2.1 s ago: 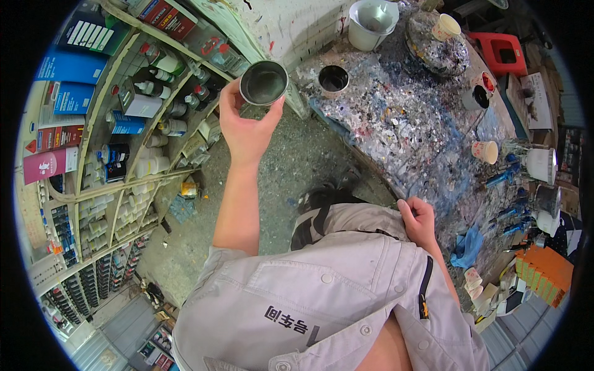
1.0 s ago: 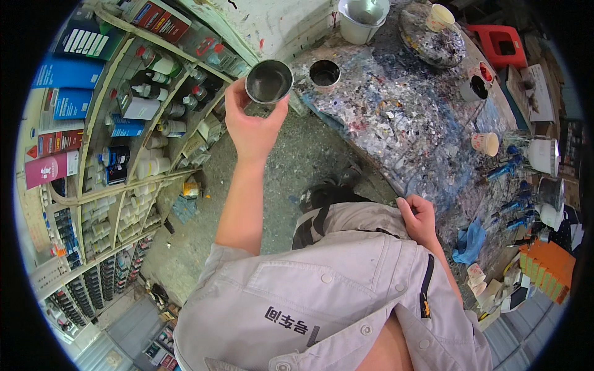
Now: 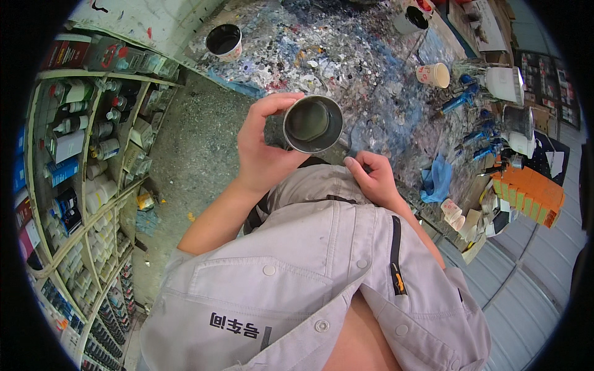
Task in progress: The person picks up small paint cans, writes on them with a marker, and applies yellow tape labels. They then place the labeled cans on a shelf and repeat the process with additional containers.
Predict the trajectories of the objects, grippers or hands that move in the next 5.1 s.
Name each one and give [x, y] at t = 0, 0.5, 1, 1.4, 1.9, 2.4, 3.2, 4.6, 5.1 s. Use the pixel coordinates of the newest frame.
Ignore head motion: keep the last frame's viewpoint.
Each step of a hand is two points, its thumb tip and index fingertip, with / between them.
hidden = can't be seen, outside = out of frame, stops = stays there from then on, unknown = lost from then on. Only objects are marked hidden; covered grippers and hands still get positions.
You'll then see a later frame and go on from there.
paper cup of gray paint: [313, 124] [306, 118] [285, 105] [222, 94] [190, 38] [189, 34] stops
paper cup of black paint: [225, 43] [225, 43] [225, 43] [225, 43] [225, 43] [228, 34] [215, 1] stops
left hand: [318, 140]/[294, 101] [324, 141]/[300, 96] [305, 137]/[278, 99] [245, 107]/[208, 92] [210, 46]/[187, 45] [208, 59]/[184, 47] [170, 183]/[167, 181] [171, 165]/[170, 164] [170, 175]/[169, 174]
right hand: [347, 161]/[359, 172] [347, 162]/[356, 171] [333, 149]/[345, 157] [321, 134]/[334, 141] [271, 86]/[277, 69] [231, 56]/[249, 31] [221, 23]/outside [268, 7]/outside outside

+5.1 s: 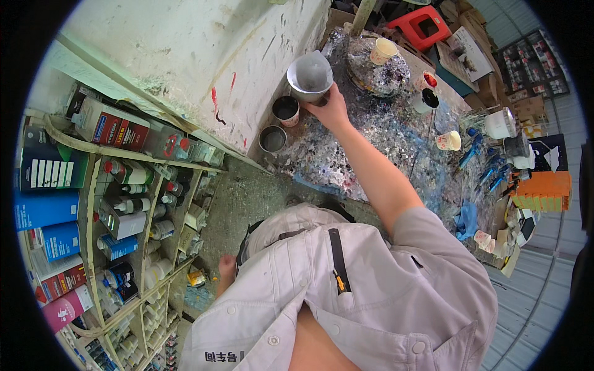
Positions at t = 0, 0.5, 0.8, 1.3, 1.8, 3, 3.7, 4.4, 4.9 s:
left hand: [234, 257]/[232, 255] [257, 234]/[257, 233] [268, 227]/[266, 227] [262, 223]/[261, 225] [254, 225]/[254, 228] [303, 253]/[303, 239] [313, 258]/[308, 246] [334, 246]/[321, 240] [333, 242]/[322, 238]
right hand: [303, 103]/[320, 80] [343, 157]/[340, 151] [342, 186]/[343, 188] [323, 204]/[323, 205] [313, 207]/[313, 206] [423, 227]/[420, 226] [415, 236]/[411, 235] [420, 234]/[416, 235] [420, 234]/[416, 234]

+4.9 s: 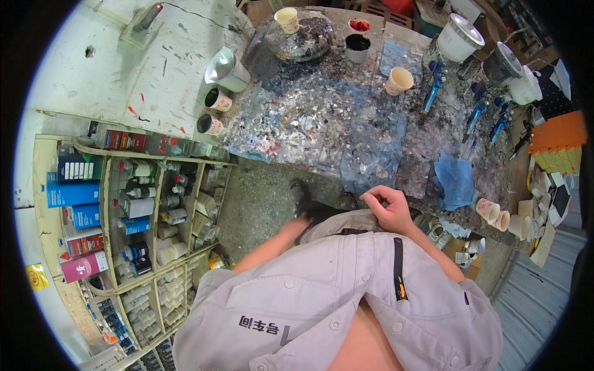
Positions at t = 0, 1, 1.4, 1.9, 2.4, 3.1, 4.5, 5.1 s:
white paper cone strainer: [219, 67] [219, 67] [219, 67] [219, 67] [219, 67] [219, 67] [389, 182] [429, 294]
left hand: [313, 219]/[306, 216] [298, 214]/[291, 213] [281, 212]/[277, 210] [263, 208]/[266, 209] [275, 249]/[279, 252] [258, 255]/[260, 256] [244, 191]/[248, 191] [290, 222]/[291, 219]
right hand: [366, 198]/[364, 199] [332, 185]/[332, 187] [291, 177]/[293, 179] [249, 169]/[253, 171] [232, 186]/[237, 187] [242, 46]/[251, 43] [387, 196]/[387, 198] [421, 302]/[418, 302]

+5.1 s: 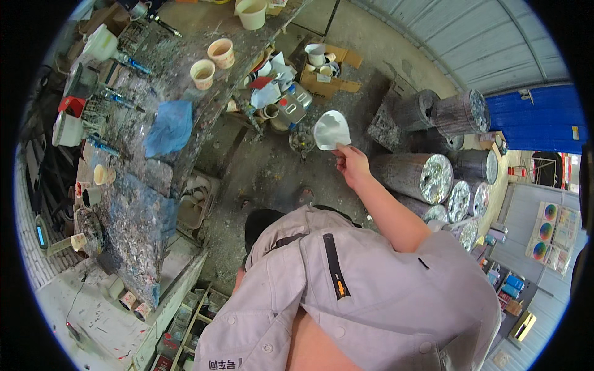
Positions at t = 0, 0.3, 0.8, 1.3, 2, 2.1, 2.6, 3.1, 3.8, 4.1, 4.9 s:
white paper cone strainer: [331, 131] [343, 87] [324, 66] [324, 60] stops
left hand: [243, 260]/[243, 257] [242, 236]/[243, 234] [235, 186]/[237, 186] [340, 189]/[339, 193] [337, 170]/[337, 171] [337, 176]/[338, 176] [356, 25]/[342, 21] outside outside outside outside
right hand: [338, 144]/[337, 147] [349, 100]/[347, 102] [335, 68]/[334, 73] outside outside outside outside outside outside outside outside

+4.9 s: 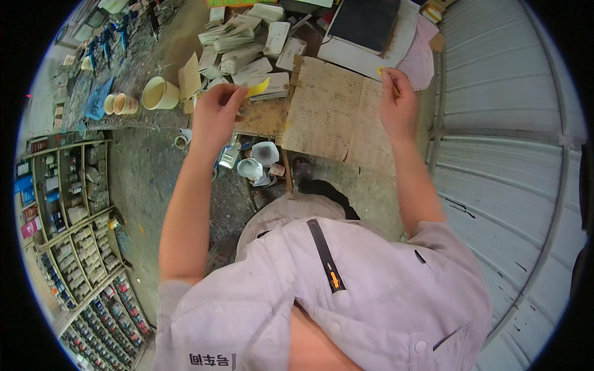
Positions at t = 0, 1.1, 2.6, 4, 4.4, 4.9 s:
yellow tape roll: [390, 83] [389, 98] stops
strip of yellow tape: [258, 88] [268, 83] [271, 94] [263, 97] stops
white patterned marker pen: hidden [330, 75] [314, 53] [289, 77] [290, 75] [293, 73]
cardboard sheet with handwriting: [340, 114] [355, 123] [340, 133] stops
stack of white cards: [270, 86] [270, 86] [273, 98] stops
left hand: [243, 91]/[243, 95] [307, 132]/[297, 122] [273, 110]/[259, 91] [264, 108]/[252, 91] stops
right hand: [380, 77]/[381, 65] [329, 53]/[320, 59] [312, 31]/[301, 63] [261, 83]/[270, 88] [262, 80]/[273, 88] [265, 77]/[271, 83]

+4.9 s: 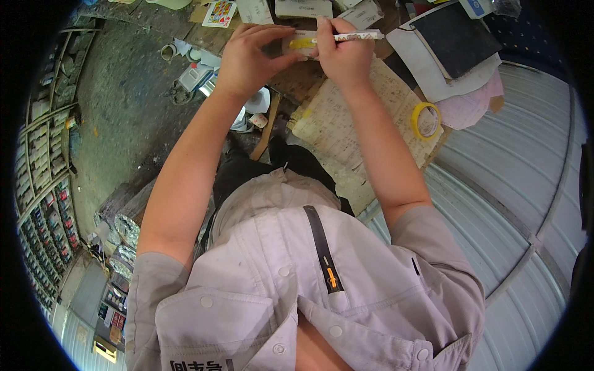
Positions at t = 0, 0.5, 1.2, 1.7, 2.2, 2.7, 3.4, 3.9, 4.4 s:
strip of yellow tape: [302, 44] [302, 44] [302, 44] [302, 44] [302, 44] [302, 44] [305, 40] [282, 5] [134, 105]
left hand: [294, 56]/[291, 30] [295, 57]/[290, 33] [295, 57]/[290, 32] [295, 57]/[290, 32] [295, 56]/[290, 32] [295, 56]/[290, 32] [284, 42]/[278, 37] [246, 9]/[235, 11] [132, 115]/[133, 116]
right hand: [316, 22]/[317, 32] [327, 20]/[325, 33] [324, 23]/[325, 39] [323, 23]/[325, 34] [326, 21]/[327, 31] [326, 21]/[326, 32] [312, 49]/[317, 23] [314, 39]/[324, 22] [371, 27]/[380, 37]

